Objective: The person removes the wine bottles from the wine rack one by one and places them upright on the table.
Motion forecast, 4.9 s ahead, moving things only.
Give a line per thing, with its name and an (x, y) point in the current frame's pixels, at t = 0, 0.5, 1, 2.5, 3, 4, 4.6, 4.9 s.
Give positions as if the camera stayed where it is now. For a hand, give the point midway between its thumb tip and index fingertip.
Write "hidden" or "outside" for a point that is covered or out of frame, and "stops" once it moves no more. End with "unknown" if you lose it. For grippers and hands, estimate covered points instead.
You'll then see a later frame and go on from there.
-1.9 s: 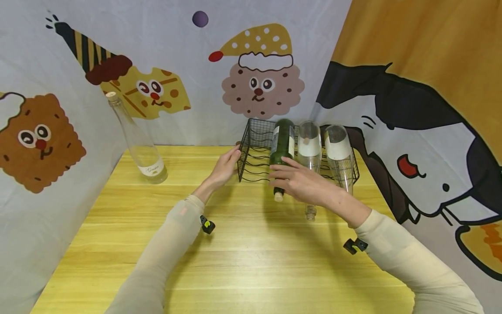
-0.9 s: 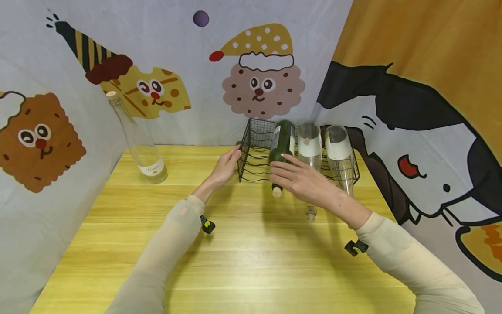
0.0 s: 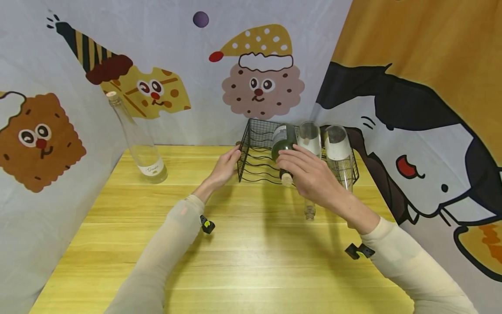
green wine bottle: (284, 150) (288, 150) (284, 158) (264, 186) stops
right hand: (288, 164) (296, 159) (291, 169) (267, 170) (265, 169) (260, 167) stops

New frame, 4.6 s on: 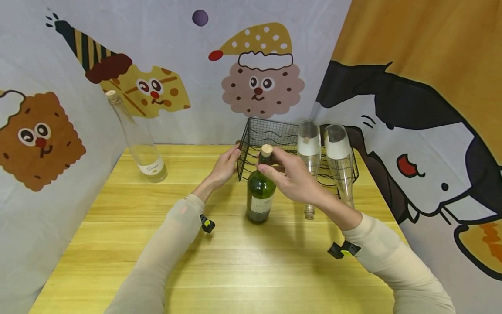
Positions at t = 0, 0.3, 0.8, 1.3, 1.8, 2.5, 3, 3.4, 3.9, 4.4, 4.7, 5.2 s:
right hand: (260, 163) (260, 163) (259, 163) (258, 162) (263, 159) (282, 156) (305, 150) (322, 147) (340, 144) (354, 143) (361, 145) (365, 149)

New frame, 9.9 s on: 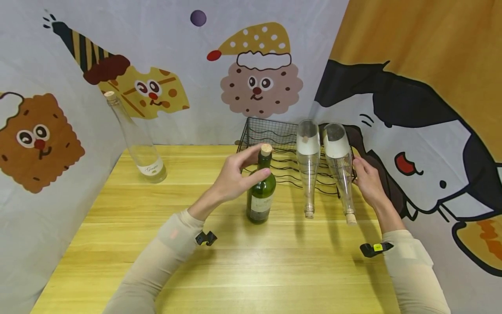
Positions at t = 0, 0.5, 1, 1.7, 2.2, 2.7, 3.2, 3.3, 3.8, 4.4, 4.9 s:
green wine bottle: (261, 187) (261, 187) (261, 186) (259, 187) (251, 180) (233, 171) (208, 162) (204, 160) (186, 153) (173, 146) (168, 145)
left hand: (270, 157) (273, 162) (274, 163) (273, 164) (260, 154) (238, 144) (210, 132) (205, 130) (182, 120) (169, 113) (164, 111)

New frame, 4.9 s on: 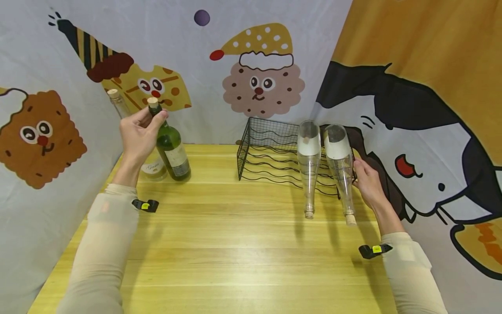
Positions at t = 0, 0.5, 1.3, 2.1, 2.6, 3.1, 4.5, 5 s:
left hand: (166, 109) (164, 109) (161, 110) (159, 109) (159, 109) (158, 106) (150, 95) (170, 94)

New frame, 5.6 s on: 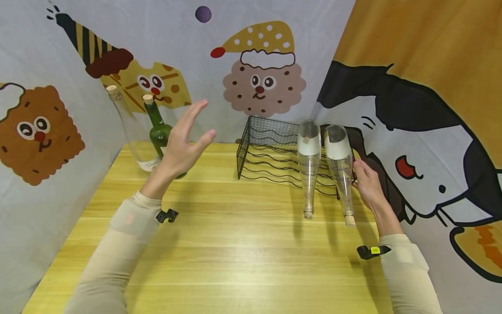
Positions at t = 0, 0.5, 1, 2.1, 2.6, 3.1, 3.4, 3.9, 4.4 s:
left hand: (211, 116) (229, 128) (238, 136) (243, 139) stops

